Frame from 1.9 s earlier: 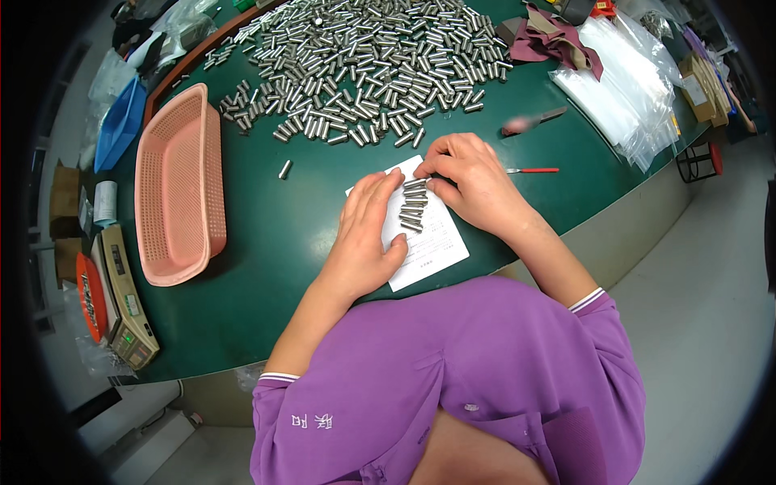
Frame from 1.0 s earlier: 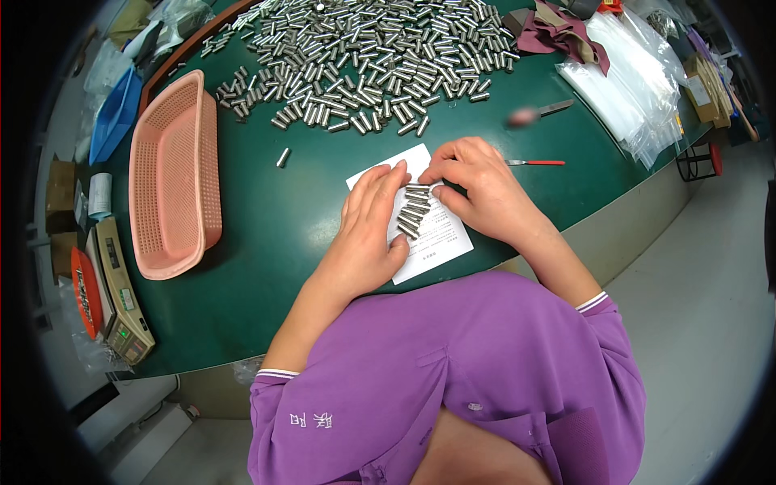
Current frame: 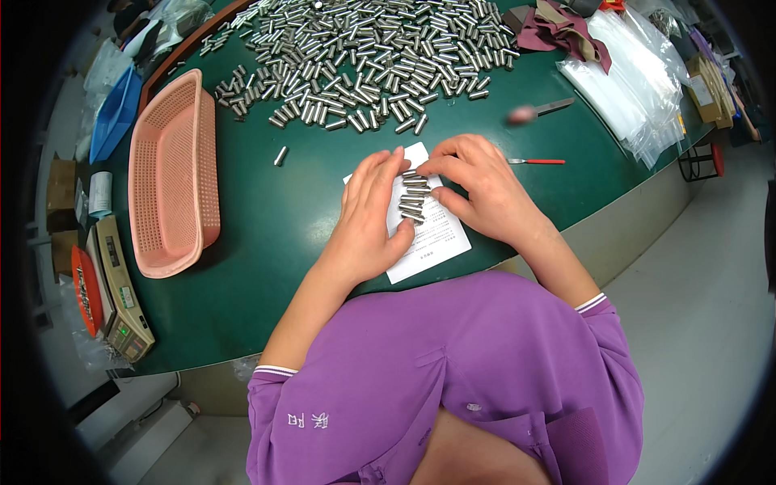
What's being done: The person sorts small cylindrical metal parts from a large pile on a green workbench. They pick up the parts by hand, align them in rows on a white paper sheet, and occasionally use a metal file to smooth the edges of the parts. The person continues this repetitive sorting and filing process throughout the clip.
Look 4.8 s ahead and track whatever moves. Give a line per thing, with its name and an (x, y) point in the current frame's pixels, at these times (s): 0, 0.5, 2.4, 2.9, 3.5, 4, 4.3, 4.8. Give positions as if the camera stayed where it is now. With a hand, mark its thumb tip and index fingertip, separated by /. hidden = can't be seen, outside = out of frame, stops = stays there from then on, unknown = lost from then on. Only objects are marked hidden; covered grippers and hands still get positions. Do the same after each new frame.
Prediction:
flat metal file with thin red handle: (517, 160) (517, 160) (517, 160) (499, 158) (449, 179) (447, 190) (421, 192) (487, 171)
small bunch of cylindrical metal pins: (413, 196) (416, 189) (421, 201) (418, 216) stops
left hand: (403, 221)/(401, 150) (403, 215)/(398, 144) (408, 219)/(402, 158) (380, 187)/(392, 166) (369, 190)/(381, 166) (381, 199)/(386, 173) (393, 207)/(389, 182) (385, 204)/(384, 177)
right hand: (443, 193)/(428, 174) (449, 186)/(435, 175) (438, 183)/(433, 171) (478, 154)/(478, 134) (468, 183)/(465, 175) (451, 187)/(449, 188) (428, 191)/(426, 190) (482, 173)/(485, 176)

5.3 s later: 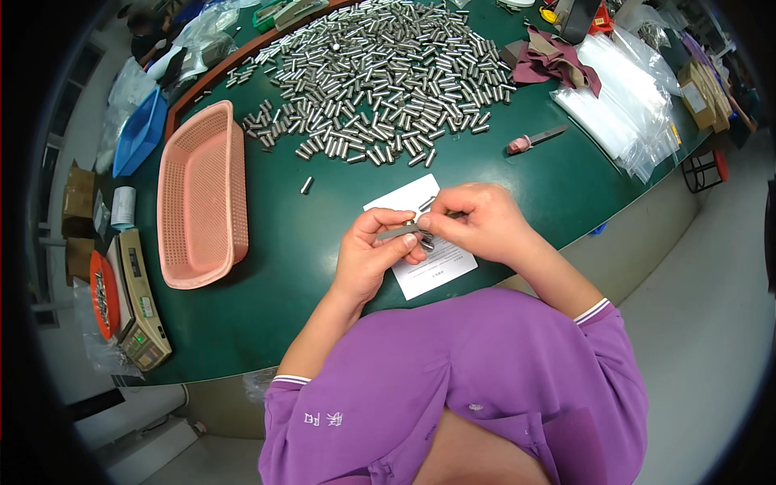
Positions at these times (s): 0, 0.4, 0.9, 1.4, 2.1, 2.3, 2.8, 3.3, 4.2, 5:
flat metal file with thin red handle: (427, 223) (438, 220) (426, 228) (452, 217) (478, 203) (441, 217) (435, 218) (459, 204) (455, 211) (436, 221)
right hand: (425, 221)/(443, 223) (431, 220)/(446, 220) (424, 227)/(438, 227) (440, 217)/(455, 219) (467, 203)/(480, 206) (431, 219)/(443, 217) (425, 221)/(440, 220) (449, 204)/(460, 205) (445, 213)/(459, 214) (429, 227)/(444, 224)

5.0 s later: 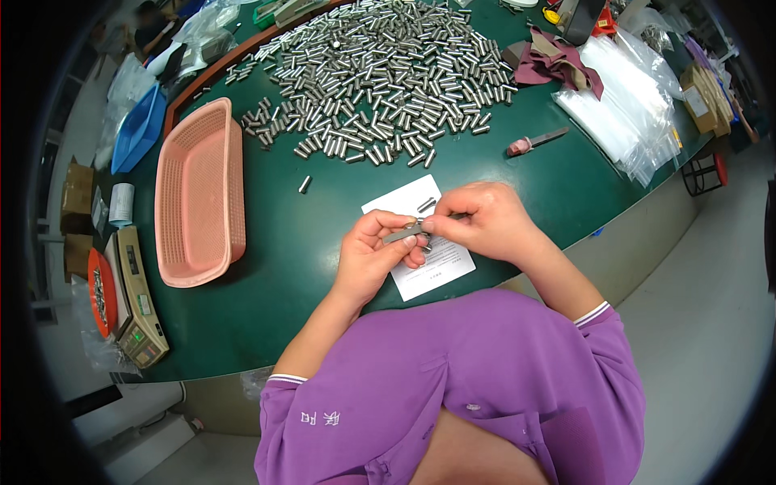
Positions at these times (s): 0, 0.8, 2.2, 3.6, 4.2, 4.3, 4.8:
flat metal file with thin red handle: (433, 222) (448, 215) (468, 204) (514, 177) (495, 172) (480, 198) (436, 225)
left hand: (406, 237)/(406, 220) (403, 233)/(408, 218) (393, 227)/(410, 208) (392, 220)/(408, 213) (400, 226)/(409, 215) (399, 229)/(409, 214) (396, 232)/(404, 214)
right hand: (427, 227)/(441, 224) (437, 218)/(450, 216) (458, 204)/(468, 205) (451, 211)/(445, 186) (496, 179)/(499, 168) (480, 196)/(473, 182) (430, 225)/(436, 224)

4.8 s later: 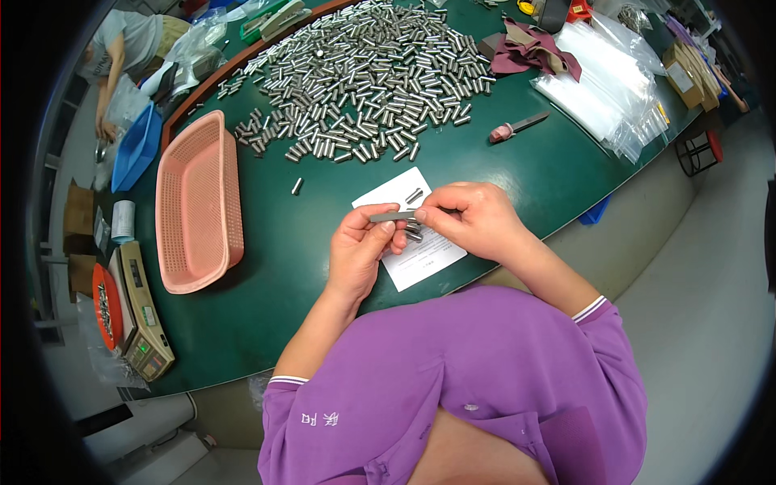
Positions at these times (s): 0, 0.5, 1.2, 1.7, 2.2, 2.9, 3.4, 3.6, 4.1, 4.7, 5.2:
flat metal file with thin red handle: (426, 213) (464, 204) (502, 169) (507, 162) stops
small cylindrical metal pin: (392, 218) (386, 216) (384, 212) (403, 182) (414, 198) hidden hidden hidden hidden hidden hidden
small bunch of cylindrical metal pins: (413, 227) (413, 227) (413, 227) (413, 227) (417, 220) (411, 231) (411, 217) (411, 213) (409, 205) (410, 206) (411, 215)
left hand: (388, 224)/(395, 206) (380, 221)/(388, 204) (376, 212)/(389, 194) (398, 188)/(401, 177) (388, 240)/(405, 179) (398, 259)/(404, 185) (406, 245)/(398, 171) (406, 239)/(394, 167) (402, 228)/(386, 161) (398, 231)/(388, 163) (399, 241)/(397, 173)
right hand: (420, 215)/(426, 214) (454, 205)/(459, 204) (498, 172)/(501, 169) (507, 168)/(505, 150) (452, 202)/(440, 181) (442, 228)/(433, 209) (446, 213)/(440, 197) (446, 213)/(442, 200) (441, 212)/(435, 198) stops

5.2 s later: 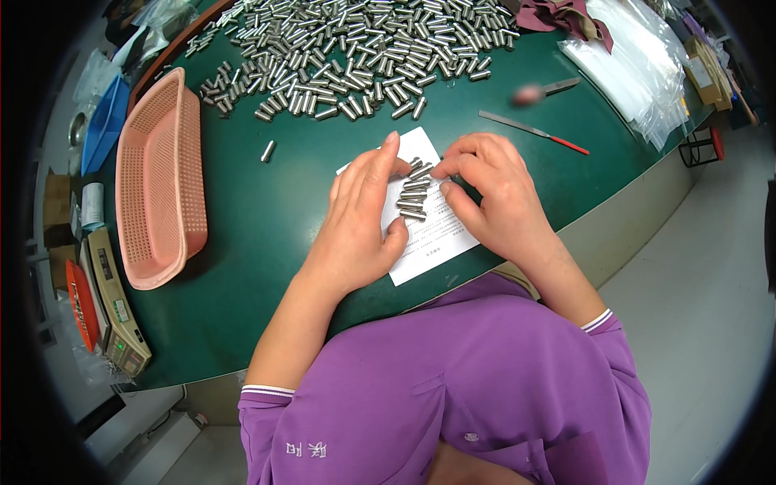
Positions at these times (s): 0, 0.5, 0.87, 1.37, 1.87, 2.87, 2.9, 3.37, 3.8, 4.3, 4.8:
small bunch of cylindrical metal pins: (415, 190) (411, 211) (404, 220) (404, 216) (399, 216) (409, 230) (409, 230) (398, 231) (396, 237) (400, 242) (398, 235)
left hand: (394, 220)/(396, 134) (398, 246)/(383, 177) (390, 243)/(390, 206) (390, 238)/(392, 201) (394, 226)/(391, 199) (404, 244)/(400, 196) (404, 246)/(400, 195) (376, 245)/(379, 189) (386, 251)/(387, 197) (391, 252)/(388, 198) (398, 242)/(397, 213)
right hand: (454, 189)/(443, 172) (446, 202)/(430, 182) (439, 225)/(430, 201) (437, 224)/(422, 195) (430, 220)/(416, 194) (438, 236)/(435, 217) (438, 237)/(435, 217) (402, 247)/(411, 217) (409, 249)/(404, 231) stops

